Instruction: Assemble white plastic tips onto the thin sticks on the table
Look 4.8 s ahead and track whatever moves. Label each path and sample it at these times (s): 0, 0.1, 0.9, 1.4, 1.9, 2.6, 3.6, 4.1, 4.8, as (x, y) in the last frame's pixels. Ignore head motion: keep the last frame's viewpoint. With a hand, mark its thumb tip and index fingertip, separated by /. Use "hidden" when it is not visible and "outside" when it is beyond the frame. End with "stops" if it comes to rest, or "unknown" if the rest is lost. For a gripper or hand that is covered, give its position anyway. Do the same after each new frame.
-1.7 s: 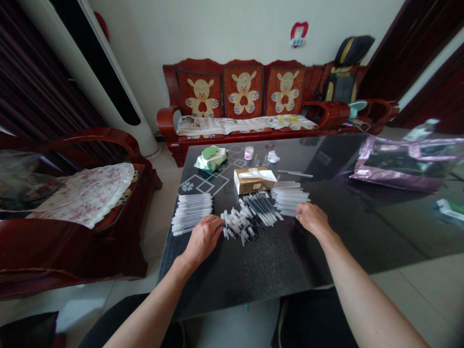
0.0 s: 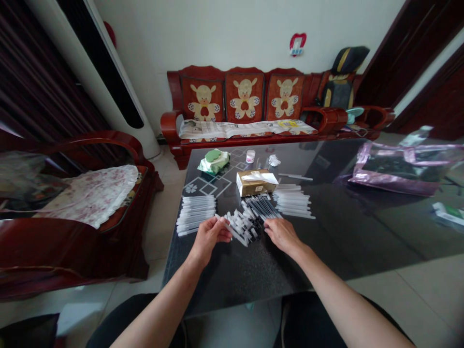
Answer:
translucent white pen barrel: (233, 232) (233, 232) (231, 228) (231, 227) (229, 226) (214, 215) (214, 215) (229, 223) (228, 222)
thin black pen refill: hidden hidden (266, 221) (266, 220) (264, 219) (262, 219) (253, 222) (245, 228) hidden
left hand: (227, 218)/(229, 224) (226, 218)/(229, 224) (223, 218)/(226, 221) (224, 218)/(227, 222) (224, 217)/(227, 221) (201, 212)/(206, 210) (202, 212)/(207, 211) (219, 218)/(222, 218) (216, 218)/(220, 217)
right hand: (267, 230)/(266, 231) (267, 230)/(265, 230) (272, 228)/(271, 232) (271, 223)/(270, 221) (271, 221)/(270, 222) (269, 222)/(270, 227) (267, 224)/(268, 229) (256, 231)/(259, 235) (263, 230)/(263, 233)

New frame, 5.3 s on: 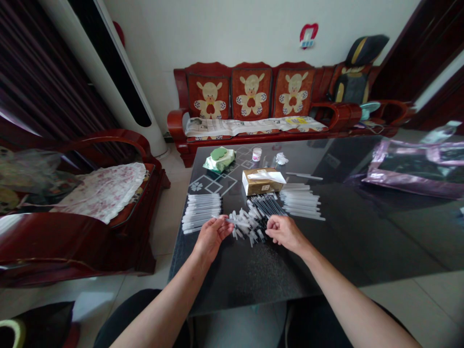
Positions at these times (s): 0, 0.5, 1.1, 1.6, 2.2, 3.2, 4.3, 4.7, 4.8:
small white pen tip: (266, 231) (254, 231) (253, 230) (254, 228) (254, 229) (254, 229) hidden hidden hidden
left hand: (225, 217)/(227, 217) (227, 218)/(229, 218) (229, 218)/(229, 219) (230, 218)/(230, 218) (229, 218)/(230, 218) (230, 218)/(230, 218) (231, 218)/(231, 219) (231, 218)/(233, 220) (233, 220)/(235, 221)
right hand: (266, 231)/(269, 232) (255, 231)/(256, 227) (255, 230)/(255, 227) (254, 227)/(255, 227) (255, 227)/(256, 228) (254, 228)/(254, 230) (254, 227)/(253, 235) (253, 228)/(251, 236) (251, 231)/(252, 239)

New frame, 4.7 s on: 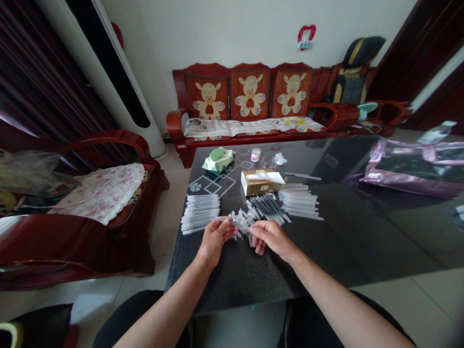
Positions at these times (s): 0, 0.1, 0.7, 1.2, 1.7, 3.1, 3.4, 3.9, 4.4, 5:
translucent white pen barrel: (236, 224) (236, 224) (263, 203) (263, 204) (262, 207) (246, 225) (244, 225) (240, 227) stops
translucent pen cap: hidden hidden hidden hidden (232, 229) (224, 215) (227, 218) (229, 221) (232, 221) hidden
left hand: (230, 219)/(232, 220) (232, 220)/(234, 221) (239, 232)/(243, 231) (235, 228)/(240, 227) (232, 231)/(236, 228) (222, 213)/(222, 213) (226, 216)/(227, 216) (228, 216)/(232, 218) (230, 216)/(235, 221) (239, 229)/(246, 222)
right hand: (252, 228)/(250, 237) (250, 231)/(251, 240) (270, 211)/(265, 216) (270, 213)/(264, 217) (269, 214)/(264, 219) (259, 229)/(255, 237) (258, 230)/(255, 239) (250, 234)/(254, 245) (252, 232)/(250, 246) (248, 235)/(248, 248)

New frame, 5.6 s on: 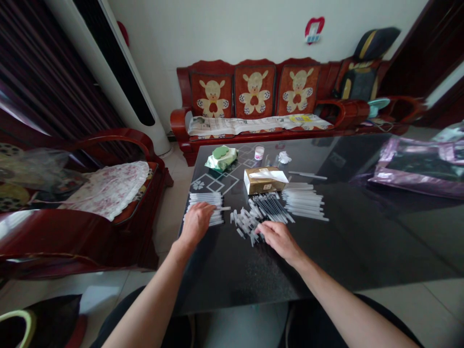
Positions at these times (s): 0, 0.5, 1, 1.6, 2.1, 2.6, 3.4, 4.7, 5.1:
translucent white pen barrel: (216, 209) (206, 202) hidden hidden hidden hidden hidden hidden hidden
translucent white pen barrel: hidden hidden (303, 213) (304, 220) (254, 229) (249, 237) (247, 237) (219, 211) (220, 212)
thin black pen refill: hidden hidden hidden hidden hidden hidden (281, 213) (258, 225) (257, 228)
left hand: (215, 212)/(219, 211) (205, 207)/(211, 205) (228, 222)/(234, 219) (229, 222)/(235, 220) (250, 234)/(250, 224) (246, 226)/(244, 231) (246, 227)/(244, 230) (212, 205)/(212, 207) (217, 207)/(216, 209)
right hand: (260, 225)/(257, 236) (259, 227)/(257, 236) (308, 214)/(306, 214) (311, 222)/(309, 223) (263, 236)/(263, 237) (290, 217)/(288, 221) (292, 219)/(292, 221) (277, 234)/(278, 239) (277, 235)/(278, 240)

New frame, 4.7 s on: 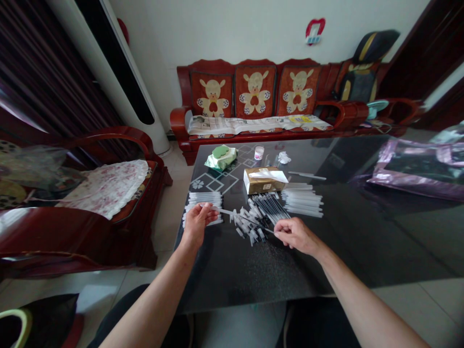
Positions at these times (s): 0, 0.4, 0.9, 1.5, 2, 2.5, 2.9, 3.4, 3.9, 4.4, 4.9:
translucent white pen barrel: (219, 211) (220, 211) (222, 214) (242, 225) (235, 221) (233, 220) (233, 220) (236, 222) (237, 223) stops
left hand: (212, 204)/(212, 206) (216, 206)/(215, 208) (222, 209)/(222, 212) (232, 216)/(235, 220) (228, 216)/(230, 218) (226, 215)/(228, 216) (226, 215)/(228, 217) (230, 217)/(230, 217) (231, 217)/(231, 218) (233, 218)/(232, 219) (234, 219)/(233, 220)
right hand: (276, 234)/(277, 238) (276, 235)/(277, 240) (274, 234)/(276, 239) (267, 230)/(269, 236) (262, 234)/(258, 229) (273, 231)/(270, 233) (271, 231)/(269, 232) (270, 226)/(266, 220) (264, 228)/(264, 226) stops

